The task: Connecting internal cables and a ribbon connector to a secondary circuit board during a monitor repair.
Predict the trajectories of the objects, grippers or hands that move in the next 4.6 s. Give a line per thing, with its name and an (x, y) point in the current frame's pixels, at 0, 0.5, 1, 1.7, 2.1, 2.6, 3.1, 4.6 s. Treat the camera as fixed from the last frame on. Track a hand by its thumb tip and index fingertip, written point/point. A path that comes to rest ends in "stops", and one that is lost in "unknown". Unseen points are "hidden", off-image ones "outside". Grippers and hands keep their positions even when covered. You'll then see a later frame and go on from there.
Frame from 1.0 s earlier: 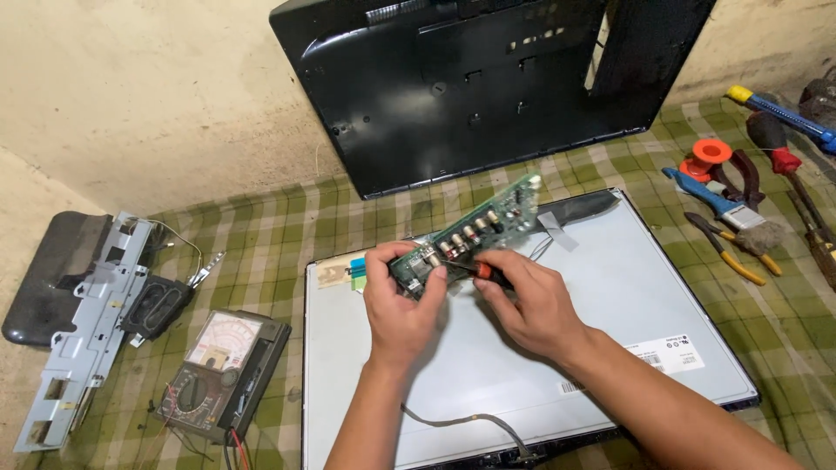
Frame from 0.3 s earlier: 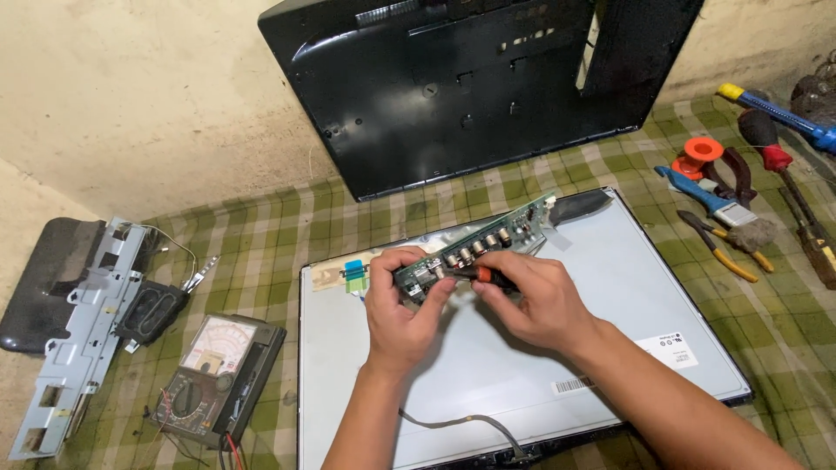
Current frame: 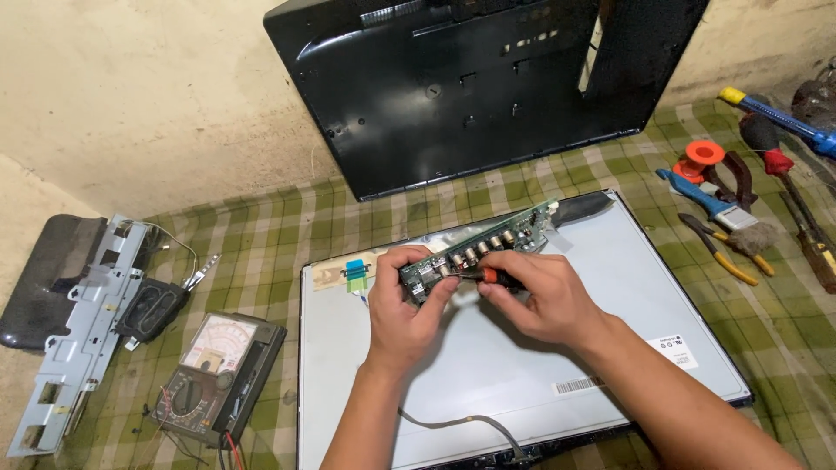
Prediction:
green circuit board: (481, 248) (476, 246) (478, 245) (472, 243) (469, 241) (465, 241) (459, 244) (466, 287)
small pliers with orange and black handles: (489, 275) (492, 265) (495, 271) (487, 271) (493, 268) (486, 267) (485, 268) (494, 247)
left hand: (451, 279)/(418, 264) (452, 280)/(424, 261) (455, 280)/(432, 261) (444, 275)/(416, 258) (447, 273)/(419, 255) (450, 273)/(418, 252) (437, 270)/(415, 244) (419, 267)/(409, 262)
right hand: (481, 281)/(480, 270) (488, 273)/(486, 263) (493, 278)/(488, 265) (483, 283)/(481, 269) (490, 277)/(488, 266) (483, 277)/(479, 265) (483, 275)/(479, 263) (505, 257)/(491, 236)

